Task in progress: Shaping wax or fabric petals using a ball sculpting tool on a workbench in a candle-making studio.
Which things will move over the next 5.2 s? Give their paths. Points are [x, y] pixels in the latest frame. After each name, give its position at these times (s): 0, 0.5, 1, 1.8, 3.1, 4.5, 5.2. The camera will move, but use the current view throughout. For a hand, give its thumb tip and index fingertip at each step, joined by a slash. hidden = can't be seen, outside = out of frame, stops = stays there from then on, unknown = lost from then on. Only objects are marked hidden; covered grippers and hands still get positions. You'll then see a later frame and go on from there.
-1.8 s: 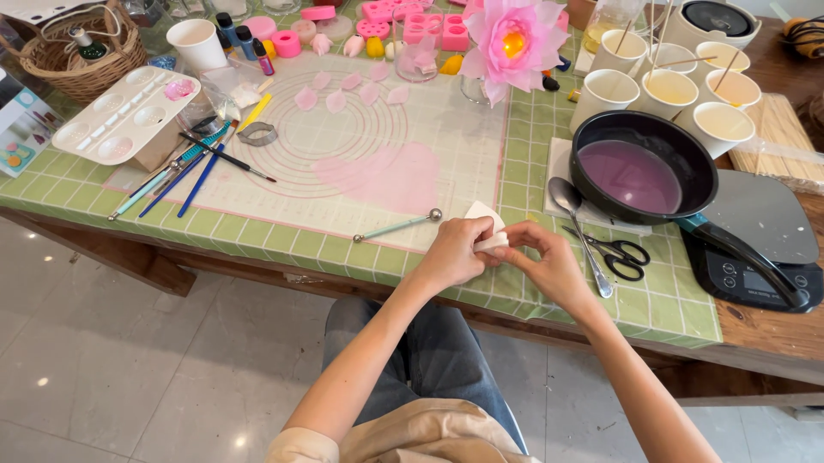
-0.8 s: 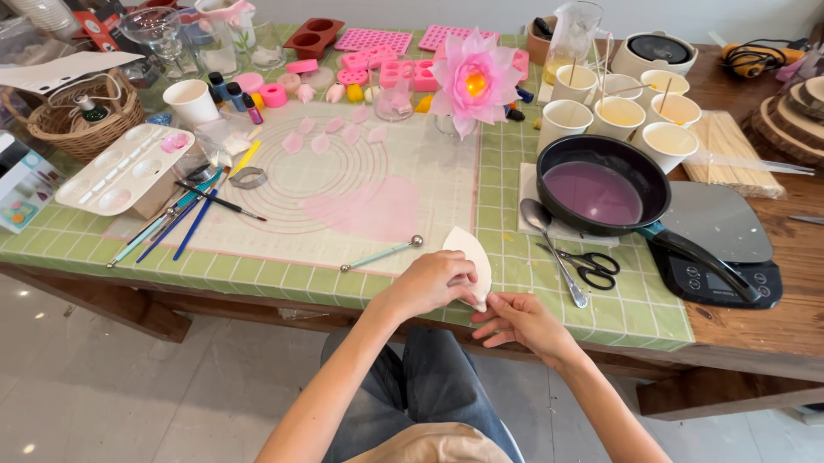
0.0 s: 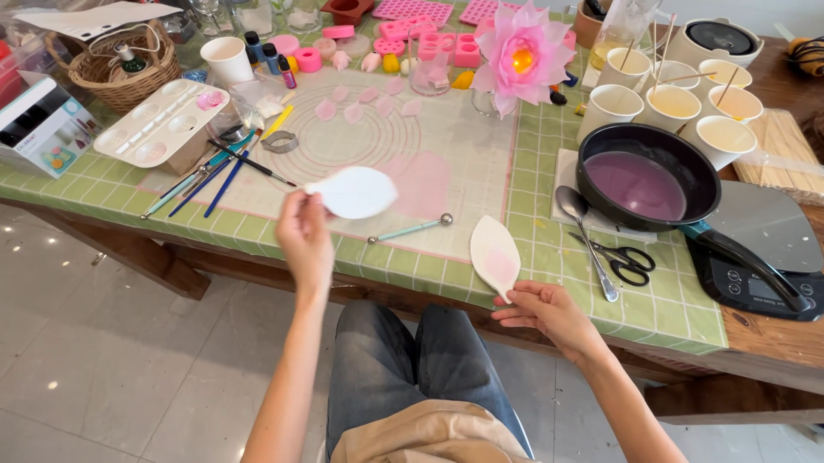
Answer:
white leaf-shaped veiner mold half (smooth back): [355, 193] [336, 229] stops
teal ball sculpting tool: [411, 230] [411, 230] [411, 230] [411, 230] [479, 229] [498, 248] [496, 255]
thin pink wax petal: [498, 265] [498, 265] [501, 247] [505, 218] [532, 256] stops
left hand: [317, 196]/[322, 191] [428, 260]/[422, 248] [506, 283]/[507, 268] [492, 212]/[498, 213] [471, 232]/[460, 228] [497, 250]/[478, 261] [495, 260]/[474, 263]
right hand: [514, 292]/[500, 292] [516, 290]/[503, 289] [515, 291]/[501, 290] [600, 225]/[538, 223] [590, 217]/[519, 202] [577, 219]/[518, 211] [574, 222]/[520, 211]

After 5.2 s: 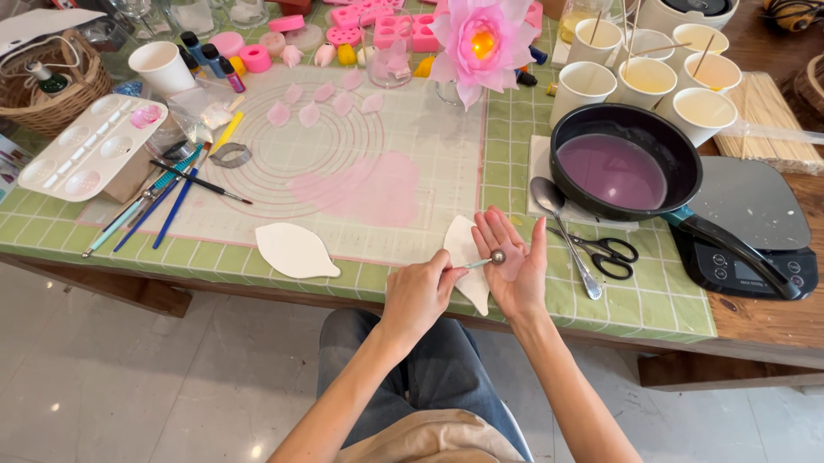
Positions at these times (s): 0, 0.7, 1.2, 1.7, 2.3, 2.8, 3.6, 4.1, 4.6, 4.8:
teal ball sculpting tool: [466, 266] [469, 264] [475, 262] [482, 272] [492, 296] [473, 283] [478, 272] [469, 271] [483, 272] [485, 272]
left hand: [466, 269]/[445, 274] [470, 270]/[454, 270] [478, 267]/[463, 258] [481, 278]/[479, 275] [479, 310]/[483, 304] [467, 292]/[466, 297] [479, 278]/[465, 283] [472, 274]/[455, 285] [482, 275]/[466, 290] [483, 269]/[467, 285]

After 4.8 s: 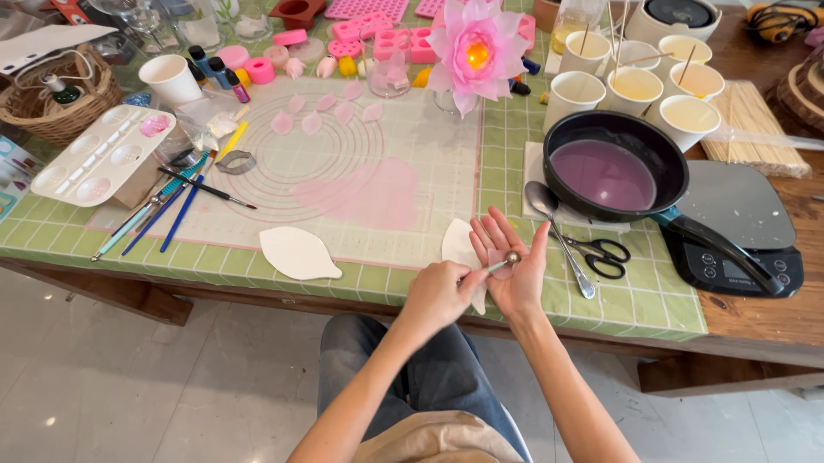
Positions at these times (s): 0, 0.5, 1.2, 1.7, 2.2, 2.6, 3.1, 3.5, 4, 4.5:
teal ball sculpting tool: [483, 271] [427, 224] [434, 229] stops
thin pink wax petal: [502, 262] [505, 257] [464, 258] [462, 273] [466, 285] [463, 281] [459, 280] [469, 254] [474, 255] [420, 203]
left hand: [480, 269]/[466, 286] [432, 225]/[424, 226] [457, 243]/[449, 244] [450, 257]/[457, 246] [457, 269]/[465, 263] [453, 260]/[461, 254] [453, 257]/[456, 257] [471, 261]/[463, 255] [470, 266]/[457, 264] [415, 213]/[408, 214]
right hand: [551, 223]/[491, 210] [522, 232]/[506, 203] [472, 264]/[453, 246] [475, 272]/[454, 277] [470, 278]/[453, 288] [469, 272]/[453, 284] [465, 275]/[449, 279] [481, 253]/[473, 234] [489, 253]/[487, 244] [469, 239]/[467, 223]

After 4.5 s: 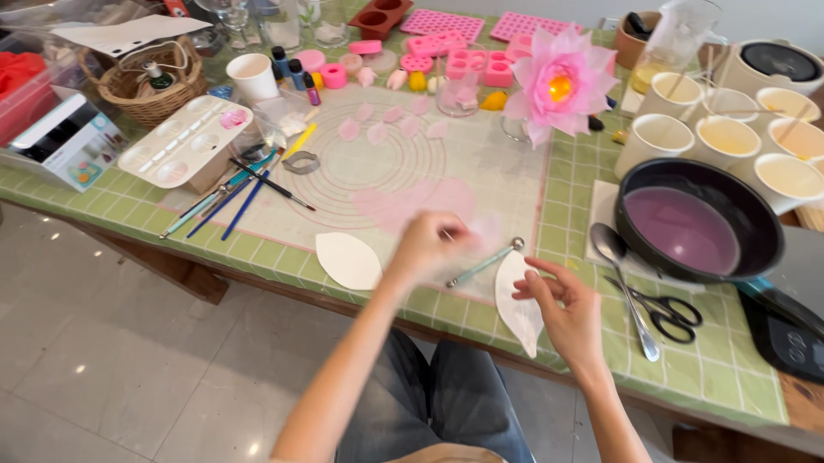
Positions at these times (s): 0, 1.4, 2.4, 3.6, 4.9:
thin pink wax petal: [482, 231] [363, 153] stops
left hand: [475, 241]/[467, 241] [368, 196]/[381, 192] [376, 199]/[376, 191] [528, 301]/[524, 302] [521, 335]/[532, 332]
right hand: [530, 278]/[527, 260] [517, 265]/[507, 261] [517, 265]/[506, 263] [549, 361]/[550, 339] [554, 352]/[551, 332]

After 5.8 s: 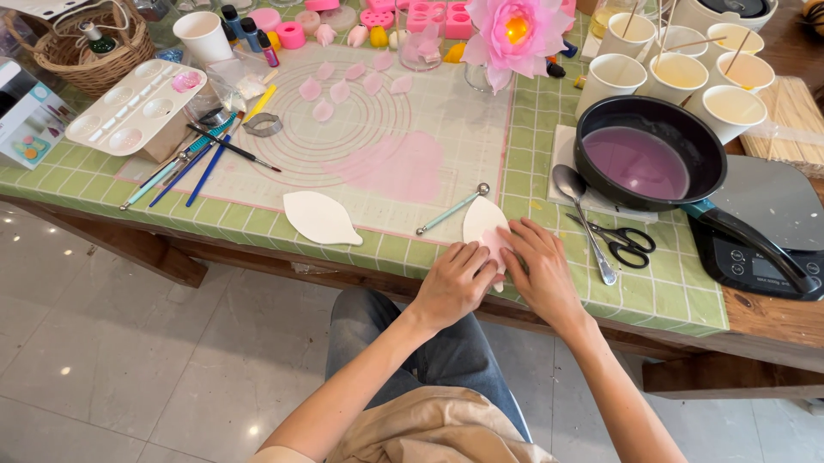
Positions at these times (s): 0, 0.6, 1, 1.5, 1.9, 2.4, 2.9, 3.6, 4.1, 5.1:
white leaf-shaped veiner mold half (smooth back): [321, 219] [321, 219] [317, 218] [393, 218] [507, 235] [495, 240] [495, 240] [499, 229] [495, 227] [491, 221]
white leaf-shaped veiner mold half (veined face): [487, 238] [487, 238] [487, 238] [487, 238] [487, 238] [487, 238] hidden hidden hidden [502, 254]
left hand: [493, 274]/[491, 268] [413, 240]/[408, 227] [301, 217]/[275, 205] [372, 207]/[346, 172] [493, 214]/[484, 200] [482, 221]/[474, 208] [482, 223]/[474, 212] [495, 289]/[494, 275] [494, 275]/[498, 265] [505, 262]/[505, 250]
right hand: [505, 254]/[502, 230] [507, 255]/[504, 238] [504, 246]/[500, 229] [473, 248]/[467, 225] [536, 238]/[532, 233] [520, 241]/[521, 237] [519, 242]/[521, 238] [527, 282]/[515, 268] [522, 287]/[516, 260] [524, 265]/[516, 239]

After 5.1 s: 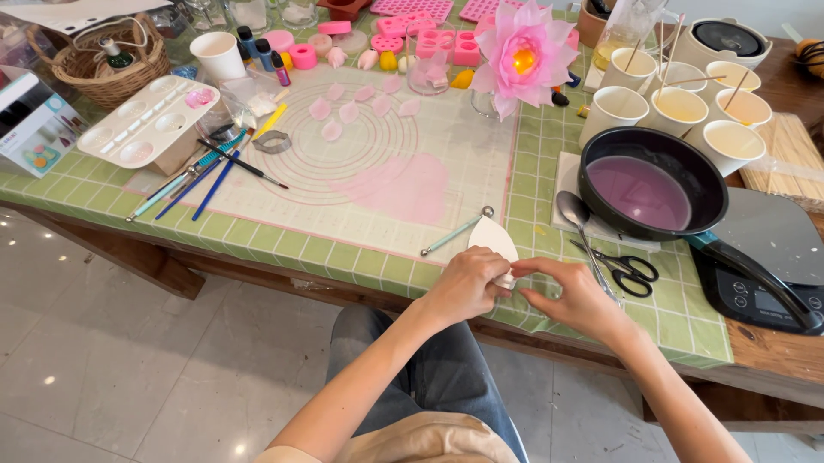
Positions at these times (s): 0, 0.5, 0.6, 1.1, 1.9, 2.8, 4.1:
white leaf-shaped veiner mold half (veined face): [503, 283] [505, 272] [505, 271] [494, 263] [502, 255] [499, 252] [492, 244]
left hand: [506, 291]/[506, 279] [511, 301]/[501, 273] [506, 306]/[503, 271] [505, 286]/[505, 270] [489, 274]/[498, 265] [485, 270]/[495, 262] [486, 264]/[483, 253]
right hand: [525, 295]/[517, 268] [521, 289]/[511, 273] [523, 286]/[513, 269] [514, 293]/[510, 267] [516, 282]/[513, 261] [524, 274]/[515, 257] [508, 267]/[509, 253]

